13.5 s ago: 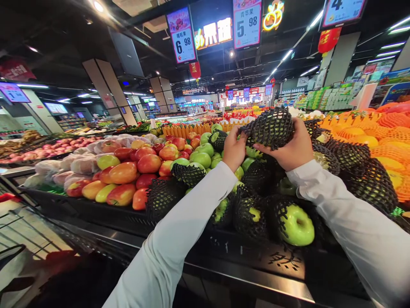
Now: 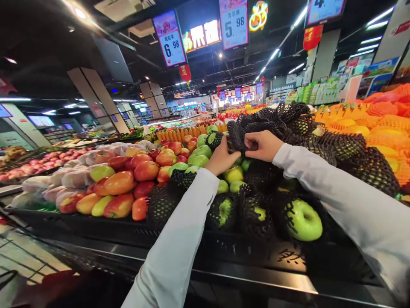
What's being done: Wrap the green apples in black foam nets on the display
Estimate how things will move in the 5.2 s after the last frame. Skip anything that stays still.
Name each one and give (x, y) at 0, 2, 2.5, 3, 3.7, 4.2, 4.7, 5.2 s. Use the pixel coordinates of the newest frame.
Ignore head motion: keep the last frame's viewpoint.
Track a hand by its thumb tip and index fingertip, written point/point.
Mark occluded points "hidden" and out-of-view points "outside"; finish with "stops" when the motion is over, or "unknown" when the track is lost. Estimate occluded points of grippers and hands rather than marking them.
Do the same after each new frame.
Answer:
green apple: hidden (217, 144) (220, 124) (254, 151) (226, 134) (222, 137) (227, 135) (233, 133)
black foam net: (238, 135) (245, 127) (249, 125) (246, 128) (243, 144) (240, 141) (243, 142) (248, 146)
left hand: (239, 152)/(237, 139) (221, 156)/(215, 138) (240, 139)/(215, 109) (259, 153)/(252, 141) (235, 129)/(224, 133) (236, 135)/(221, 135) unknown
right hand: (246, 153)/(251, 150) (258, 118)/(255, 102) (246, 140)/(252, 103) (240, 147)/(242, 114) (247, 150)/(235, 139) (244, 146)/(232, 130) (240, 144)/(248, 156) (238, 156)/(249, 161)

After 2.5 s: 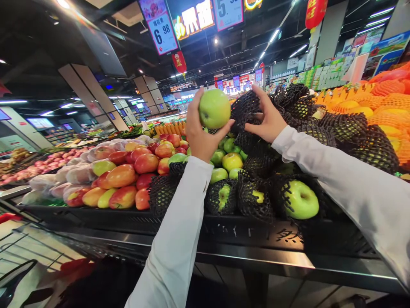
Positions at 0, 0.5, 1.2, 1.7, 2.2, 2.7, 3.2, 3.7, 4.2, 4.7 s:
green apple: (215, 109) (251, 136) (222, 120) (219, 125) (223, 122) (229, 118) (226, 122) (243, 119) (248, 115) (231, 123)
black foam net: (245, 110) (242, 113) (240, 131) (237, 127) (240, 128) (245, 132) (244, 130) (244, 106) (241, 113) (232, 117)
left hand: (236, 123)/(208, 92) (255, 136)/(249, 126) (231, 114)/(221, 120) (232, 121)/(218, 123) unknown
right hand: (243, 126)/(248, 86) (237, 133)/(238, 99) (245, 137)/(232, 126) (241, 132)/(228, 116) (237, 131)/(246, 142) (235, 143)/(246, 146) (234, 131)/(236, 125) (229, 133)/(242, 109) (234, 128)/(247, 104) (239, 114)/(242, 117)

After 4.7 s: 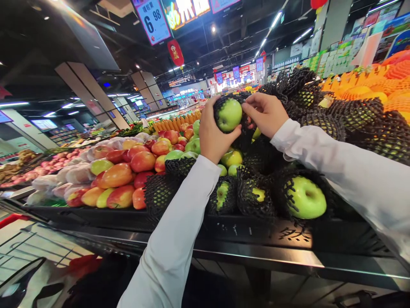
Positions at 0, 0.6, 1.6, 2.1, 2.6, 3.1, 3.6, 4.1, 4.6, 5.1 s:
green apple: (229, 115) (225, 118) (245, 104) (232, 120) (205, 118) (211, 131) (214, 129) (209, 129) stops
black foam net: (229, 109) (228, 115) (244, 99) (233, 118) (207, 114) (213, 130) (215, 127) (211, 128) stops
black foam net: hidden hidden hidden hidden hidden hidden (252, 133) (250, 117) (254, 124) (268, 102)
left hand: (238, 126)/(223, 96) (236, 129)/(218, 101) (247, 131)/(237, 94) (245, 135)/(231, 103) (219, 131)/(201, 109) (217, 134)/(207, 126) (221, 124)/(219, 118) (232, 158)/(235, 149) (236, 172)/(247, 166) (231, 178)/(243, 165)
right hand: (237, 104)/(241, 108) (230, 122)/(234, 121) (242, 89)/(244, 108) (234, 105)/(245, 115) (234, 125)/(228, 115) (244, 153)/(240, 141) (240, 124)/(250, 126) (252, 89)/(249, 98) (247, 107)/(246, 98) (276, 83)/(264, 73)

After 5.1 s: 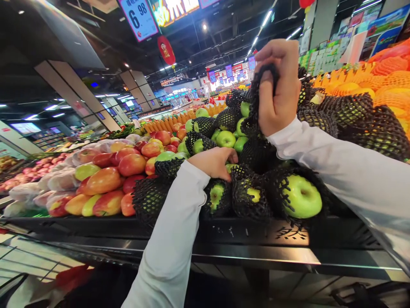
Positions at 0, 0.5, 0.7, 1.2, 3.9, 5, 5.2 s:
green apple: (230, 169) (232, 168) (233, 168) (230, 168) (231, 117) (225, 116) (231, 110)
black foam net: (259, 98) (254, 105) (253, 111) (246, 103) (236, 96) (236, 104) (241, 99)
left hand: (225, 179)/(237, 164) (227, 180)/(239, 165) (228, 181)/(239, 162) (226, 179)/(234, 160) (241, 127)/(228, 104) (236, 128)/(225, 96) (243, 126)/(230, 97)
right hand: (267, 78)/(254, 67) (259, 87)/(248, 84) (250, 98)/(244, 96) (262, 90)/(254, 91) (231, 141)/(229, 125) (223, 115)/(232, 95) (219, 127)/(231, 98)

